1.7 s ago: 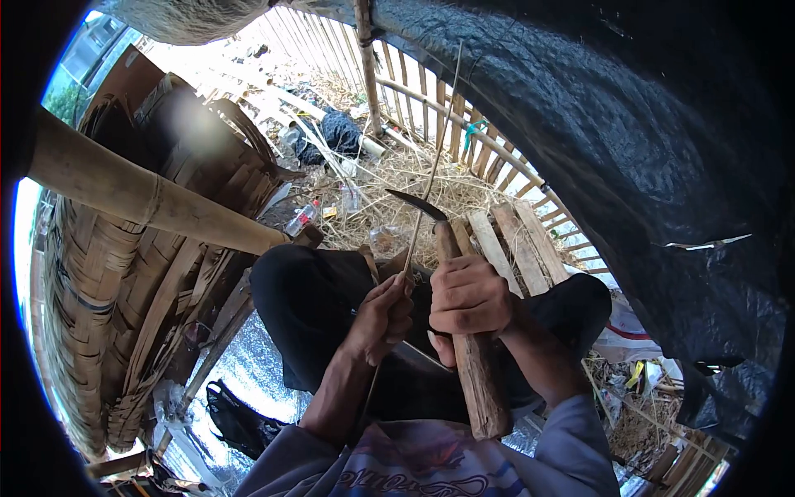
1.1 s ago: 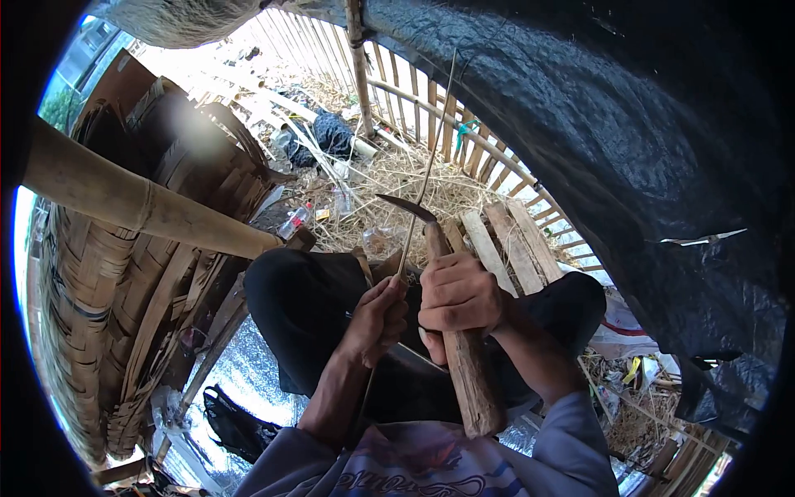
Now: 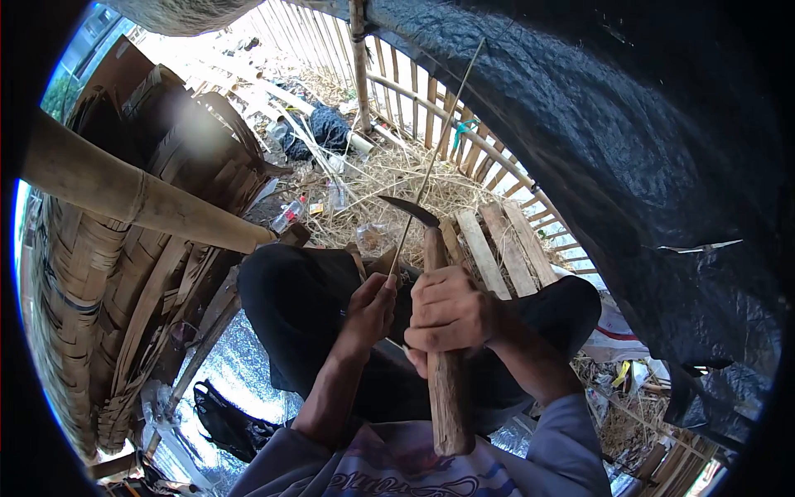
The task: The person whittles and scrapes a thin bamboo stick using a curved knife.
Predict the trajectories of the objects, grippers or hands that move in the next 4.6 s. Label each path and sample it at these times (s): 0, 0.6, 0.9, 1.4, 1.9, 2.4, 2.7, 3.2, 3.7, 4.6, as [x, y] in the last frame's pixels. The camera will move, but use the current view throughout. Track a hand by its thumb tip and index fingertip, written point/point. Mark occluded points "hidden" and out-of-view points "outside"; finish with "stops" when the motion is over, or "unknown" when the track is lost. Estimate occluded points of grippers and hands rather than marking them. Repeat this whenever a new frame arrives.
curved knife with wooden handle: [439, 286] [427, 287] [429, 300] [425, 297] [424, 282] [412, 312] [419, 309] [431, 296] [434, 284] [429, 311]
right hand: [413, 345]/[416, 338] [400, 351]/[404, 337] [402, 374]/[407, 355] [399, 362]/[404, 347] [402, 348]/[404, 327] [391, 372]/[394, 357] [398, 372]/[403, 361] [404, 365]/[409, 350] [408, 363]/[412, 340] [407, 366]/[410, 361]

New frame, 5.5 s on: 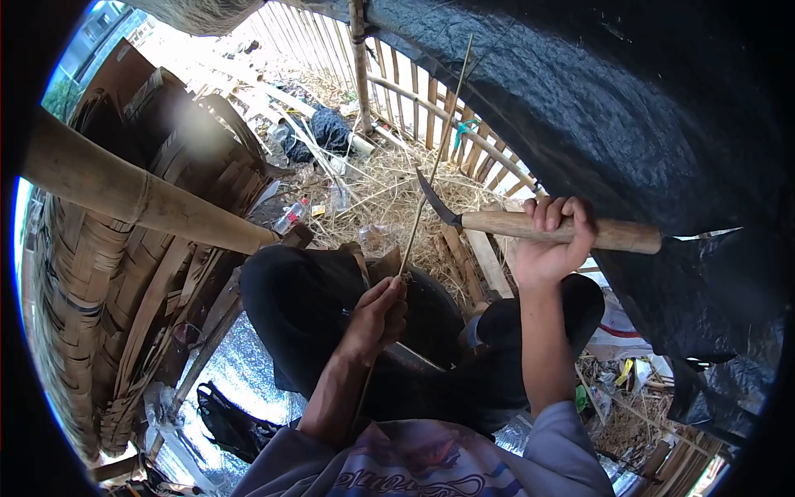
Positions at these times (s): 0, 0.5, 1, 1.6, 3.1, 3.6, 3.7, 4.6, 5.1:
curved knife with wooden handle: [522, 225] [508, 227] [499, 224] [494, 227] [507, 213] [503, 224] stops
right hand: [582, 209]/[570, 215] [579, 196]/[570, 207] [574, 190]/[559, 198] [562, 184]/[547, 195] [582, 181]/[565, 188] [569, 179]/[555, 189] [568, 179]/[553, 190] [569, 177]/[552, 190] [574, 178]/[558, 188]

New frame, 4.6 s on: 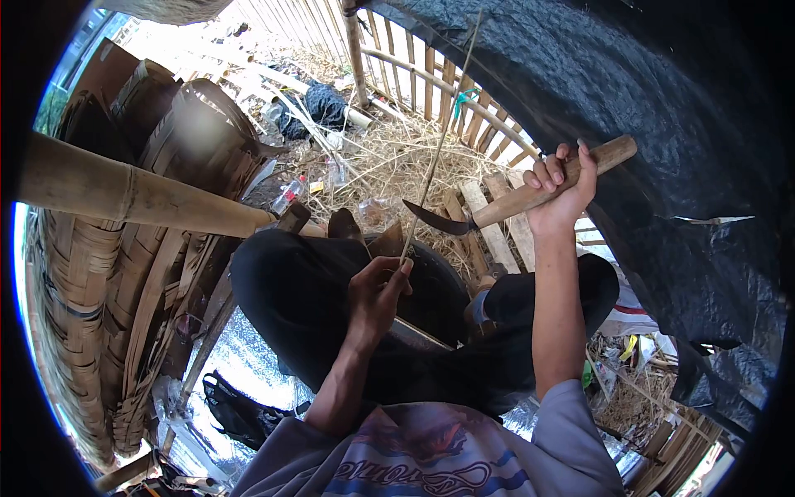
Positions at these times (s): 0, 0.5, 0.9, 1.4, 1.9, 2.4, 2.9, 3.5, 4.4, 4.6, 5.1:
curved knife with wooden handle: [514, 203] [515, 199] [511, 205] [510, 205] [512, 199] [508, 196] [471, 206] [448, 197] [523, 184] [516, 177] [509, 182]
left hand: [410, 265]/[407, 267] [409, 263]/[406, 264] [409, 263]/[407, 266] [409, 265]/[407, 269] [409, 262]/[408, 266] [411, 262]/[411, 265] [410, 270]/[405, 269] [390, 296]/[398, 290] [381, 323]/[385, 323] [377, 320]/[384, 319] [377, 317]/[384, 320]
right hand: [582, 147]/[563, 160] [587, 149]/[569, 159] [574, 148]/[558, 162] [575, 148]/[558, 162] [577, 148]/[562, 160] [571, 149]/[557, 161] [437, 187]/[442, 181] [416, 180]/[422, 190] [609, 147]/[591, 157] [605, 148]/[586, 156] [587, 147]/[567, 160]

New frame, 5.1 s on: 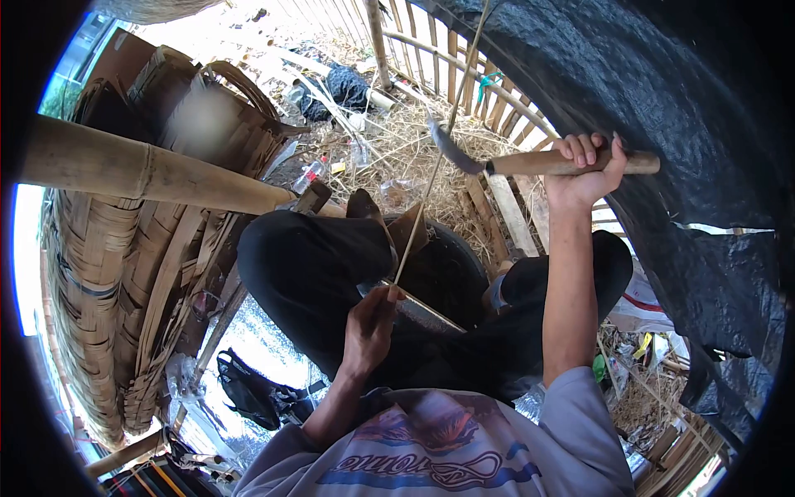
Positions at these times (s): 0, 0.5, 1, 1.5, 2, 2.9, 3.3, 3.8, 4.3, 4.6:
curved knife with wooden handle: [532, 163] [528, 172] [524, 190] [518, 193] [511, 200] [533, 187] [456, 191] [447, 192] [437, 245] [423, 230]
thin bamboo stick: [426, 196] [426, 198] [429, 197] [422, 198] [417, 203] [429, 196] [447, 168] [422, 199] [393, 255] [381, 247]
left hand: [394, 295]/[401, 298] [396, 292]/[403, 293] [398, 290]/[404, 292] [396, 286]/[404, 290] [395, 281]/[404, 284] [405, 266]/[414, 271] [389, 252]/[402, 255] [391, 261]/[409, 255] [349, 354]/[367, 365] [354, 358]/[365, 363]
right hand: [611, 131]/[590, 143] [614, 134]/[593, 143] [606, 135]/[584, 148] [589, 130]/[568, 146] [584, 136]/[565, 153] [513, 141]/[517, 155] [437, 194]/[439, 195] [411, 204]/[426, 196] [387, 235]/[409, 231] [380, 218]/[393, 216]

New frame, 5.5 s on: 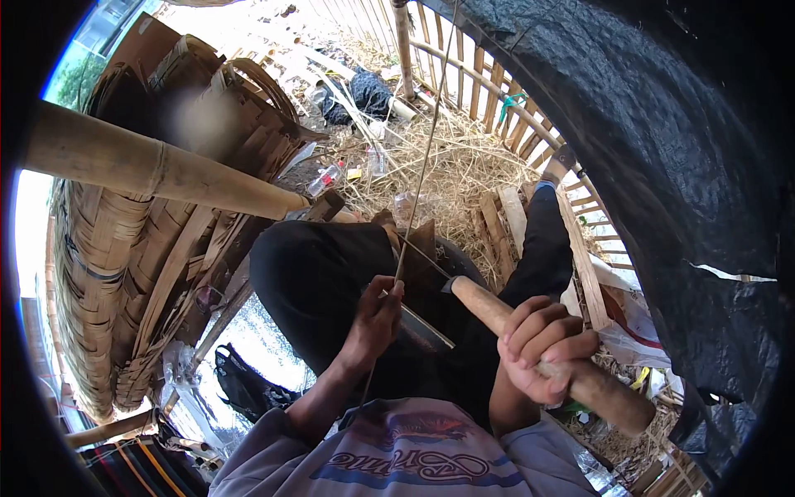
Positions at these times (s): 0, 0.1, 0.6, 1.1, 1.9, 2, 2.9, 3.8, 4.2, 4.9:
curved knife with wooden handle: [499, 317] [483, 322] [445, 324] [444, 281] [499, 296] [496, 312] [507, 304] [460, 278] [437, 276] [462, 272]
thin bamboo stick: [415, 207] [420, 205] [407, 208] [416, 245] [360, 273] [318, 271] [149, 189] [278, 291] [297, 287] [307, 280]
left hand: [400, 286]/[404, 295] [405, 284]/[407, 289] [398, 282]/[401, 290] [401, 295]/[403, 296] [372, 269]/[388, 273] [348, 222]/[372, 246] [49, 156]/[84, 183] [236, 279]/[274, 301] [255, 270]/[280, 302] [265, 266]/[291, 296]
right hand: [562, 388]/[552, 355] [510, 409]/[513, 367] [428, 384]/[440, 378] [416, 352]/[428, 329] [498, 279]/[505, 282] [502, 291]/[508, 296] [516, 282]/[518, 288] [457, 260]/[462, 266] [438, 265]/[441, 271] [470, 254]/[470, 262]

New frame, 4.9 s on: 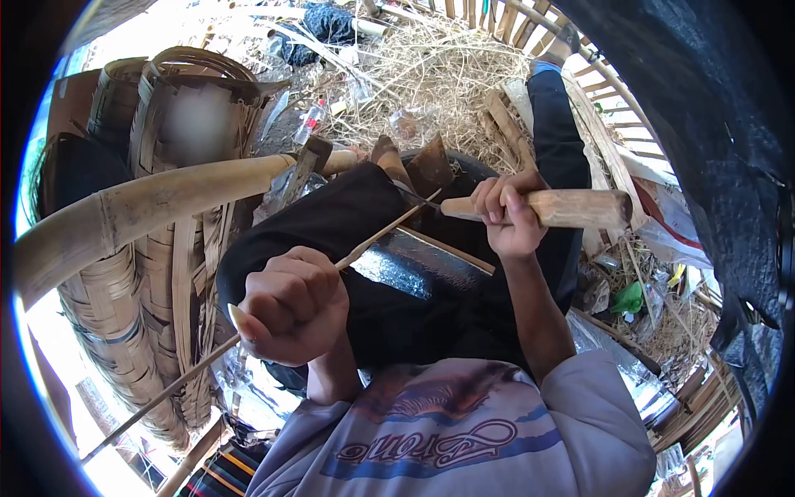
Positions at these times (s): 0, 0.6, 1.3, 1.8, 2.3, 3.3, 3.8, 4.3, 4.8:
curved knife with wooden handle: [497, 209] [473, 200] [476, 194] [479, 193] [485, 193] [485, 176] [475, 187] [485, 178] [518, 176]
thin bamboo stick: [292, 302] [291, 304] [285, 307] [288, 299] [290, 289] [291, 286] [294, 286] [286, 280] [255, 281]
left hand: [227, 318]/[282, 324] [233, 310]/[282, 321] [233, 313]/[277, 322] [227, 305]/[277, 315] [238, 284]/[282, 305] [238, 278]/[282, 298] [242, 278]/[283, 300] [228, 272]/[278, 293] [202, 270]/[253, 291]
right hand: [504, 184]/[504, 193] [466, 180]/[472, 185] [471, 181]/[478, 184] [469, 177]/[473, 179] [489, 173]/[492, 180] [473, 157]/[479, 159] [469, 171]/[473, 176] [483, 158]/[487, 162] [528, 157]/[528, 159]

